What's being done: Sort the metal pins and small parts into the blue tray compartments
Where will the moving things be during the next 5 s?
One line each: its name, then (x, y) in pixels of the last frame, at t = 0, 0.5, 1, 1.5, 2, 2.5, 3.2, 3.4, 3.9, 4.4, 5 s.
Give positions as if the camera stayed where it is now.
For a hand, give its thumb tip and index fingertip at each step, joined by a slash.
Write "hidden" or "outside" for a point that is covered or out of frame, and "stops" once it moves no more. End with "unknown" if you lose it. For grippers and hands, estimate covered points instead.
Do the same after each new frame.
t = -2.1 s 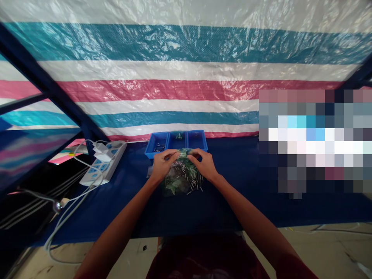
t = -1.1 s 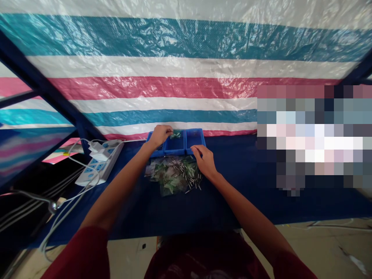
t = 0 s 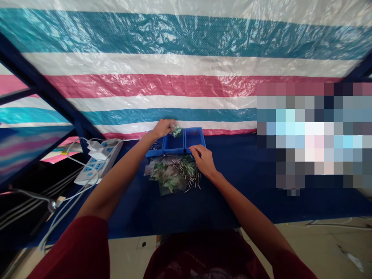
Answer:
pile of metal pins: (189, 172) (189, 172) (189, 172) (189, 172) (189, 172) (187, 173) (184, 167) (184, 166) (185, 166) (188, 169) (188, 169)
left hand: (175, 130)/(176, 128) (177, 129)/(175, 128) (176, 134)/(178, 132) (176, 133)/(178, 130) (178, 130)/(180, 128) (177, 196)/(180, 168) (176, 186)/(175, 163) (176, 182)/(175, 161) (176, 186)/(174, 161) (171, 144)/(173, 140) (177, 148)/(180, 146)
right hand: (192, 148)/(187, 151) (191, 149)/(186, 152) (191, 150)/(186, 152) (191, 150)/(186, 152) (191, 150)/(188, 152) (187, 195)/(185, 163) (183, 181)/(182, 160) (183, 177)/(182, 158) (185, 179)/(183, 160) (191, 161)/(187, 156) (203, 157)/(205, 154)

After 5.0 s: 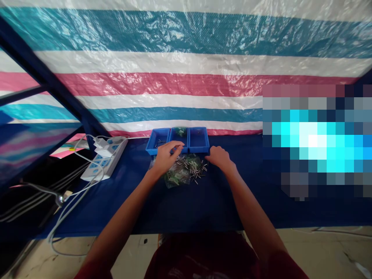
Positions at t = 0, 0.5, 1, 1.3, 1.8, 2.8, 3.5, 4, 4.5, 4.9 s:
left hand: (182, 147)/(184, 146) (182, 145)/(184, 145) (183, 149)/(185, 148) (185, 154)/(185, 152) (180, 152)/(183, 151) (179, 148)/(181, 148) (184, 156)/(186, 146) (179, 149)/(179, 144) (182, 152)/(182, 151) (182, 152)/(182, 153)
right hand: (207, 157)/(210, 154) (195, 150)/(195, 152) (191, 151)/(191, 152) (192, 150)/(191, 152) (190, 154)/(189, 156) (194, 151)/(189, 154) (190, 155)/(185, 153) (192, 153)/(189, 155) (193, 151)/(191, 154) (194, 151)/(193, 156)

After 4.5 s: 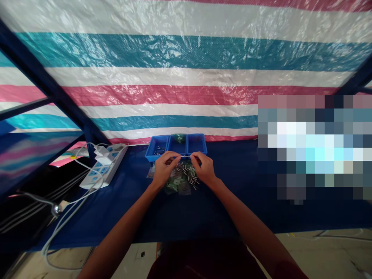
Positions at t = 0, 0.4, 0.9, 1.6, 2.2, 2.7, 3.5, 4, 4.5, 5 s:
left hand: (180, 158)/(181, 157) (180, 158)/(181, 159) (180, 159)/(181, 160) (180, 158)/(180, 163) (180, 158)/(181, 157) (181, 158)/(180, 157) (173, 155)/(175, 154) (177, 158)/(179, 157) (176, 157)/(179, 156) (178, 159)/(180, 158)
right hand: (191, 157)/(189, 160) (192, 157)/(191, 162) (192, 157)/(190, 161) (191, 157)/(190, 163) (190, 159)/(189, 161) (190, 158)/(188, 157) (186, 166)/(185, 166) (185, 173)/(187, 173) (186, 165)/(187, 167) (189, 158)/(189, 162)

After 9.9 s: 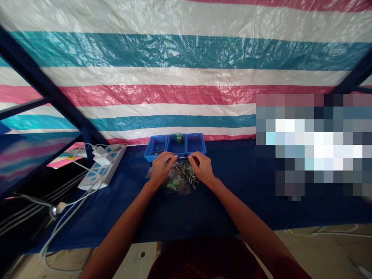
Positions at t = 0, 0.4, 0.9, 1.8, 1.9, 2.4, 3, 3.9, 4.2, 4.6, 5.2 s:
left hand: (176, 157)/(176, 160) (174, 155)/(174, 161) (173, 155)/(176, 150) (178, 157)/(178, 156) (178, 157)/(178, 155) (179, 158)/(179, 158) (179, 158)/(180, 158) (177, 155)/(179, 153) (180, 158)/(181, 151) (180, 159)/(180, 151) (178, 156)/(180, 154)
right hand: (189, 156)/(188, 160) (190, 157)/(188, 160) (190, 157)/(188, 160) (191, 156)/(188, 159) (191, 156)/(188, 159) (191, 156)/(188, 159) (189, 157)/(187, 159) (190, 156)/(186, 158) (190, 157)/(186, 158) (183, 162)/(182, 163) (186, 160)/(184, 162)

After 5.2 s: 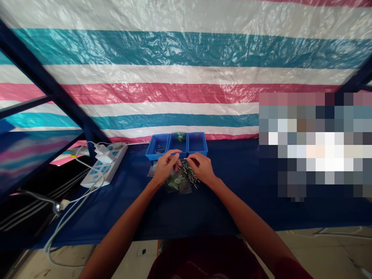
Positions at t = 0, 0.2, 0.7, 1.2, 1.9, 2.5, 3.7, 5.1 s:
left hand: (180, 155)/(182, 153) (180, 154)/(181, 157) (179, 154)/(179, 157) (152, 146)/(153, 152) (165, 146)/(168, 147) (173, 150)/(176, 152) (181, 156)/(181, 157) (181, 156)/(180, 157)
right hand: (187, 159)/(186, 161) (190, 156)/(188, 159) (189, 157)/(187, 157) (191, 157)/(187, 156) (189, 167)/(190, 167) (190, 167)/(190, 169) (189, 159)/(188, 161) (191, 155)/(190, 155)

